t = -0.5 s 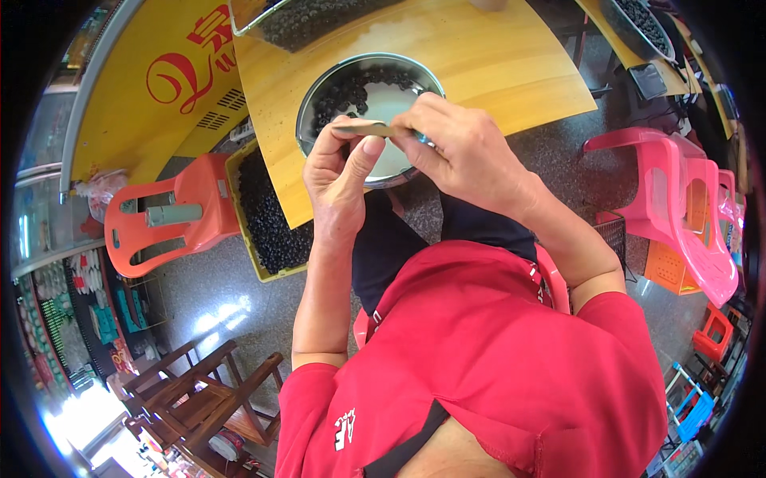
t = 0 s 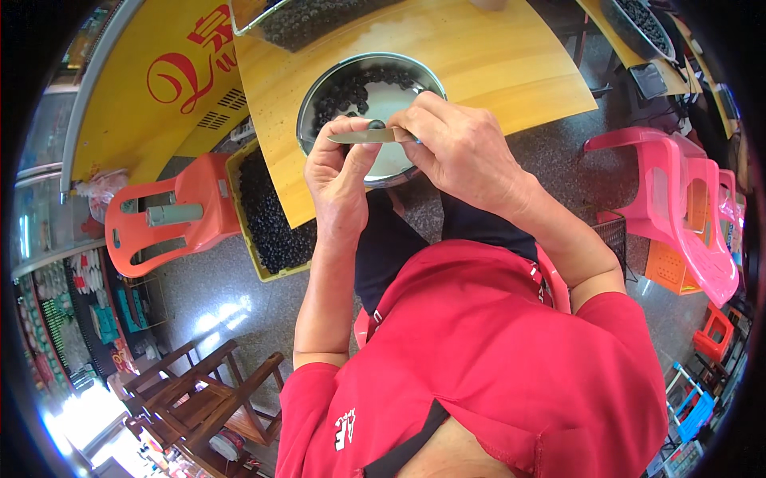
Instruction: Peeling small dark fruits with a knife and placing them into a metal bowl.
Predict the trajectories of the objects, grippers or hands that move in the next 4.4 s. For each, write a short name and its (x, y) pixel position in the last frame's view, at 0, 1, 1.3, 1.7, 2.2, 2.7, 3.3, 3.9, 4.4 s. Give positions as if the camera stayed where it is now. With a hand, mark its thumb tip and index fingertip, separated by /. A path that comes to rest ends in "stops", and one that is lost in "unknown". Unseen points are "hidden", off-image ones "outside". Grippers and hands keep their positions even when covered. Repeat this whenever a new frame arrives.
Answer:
small knife with blue handle: (390, 135) (389, 135) (390, 129) (388, 134) (391, 105) (390, 109) (390, 124) (486, 56) (453, 82)
small dark fruit: (376, 125) (373, 128) (372, 128) (370, 127) (372, 135) (374, 137) (378, 138) (269, 218) hidden
left hand: (374, 140)/(364, 126) (377, 140)/(368, 129) (379, 141)/(372, 133) (372, 138)/(365, 132) (379, 144)/(374, 131) (378, 145)/(371, 131) (375, 144)/(371, 133) (238, 196)/(247, 194) (259, 231)/(275, 229)
right hand: (411, 138)/(404, 126) (408, 137)/(405, 124) (411, 133)/(408, 123) (407, 135)/(404, 125) (382, 134)/(387, 133) (383, 129)/(383, 135) (399, 137)/(404, 143) (472, 45)/(460, 48) (451, 61)/(457, 48)

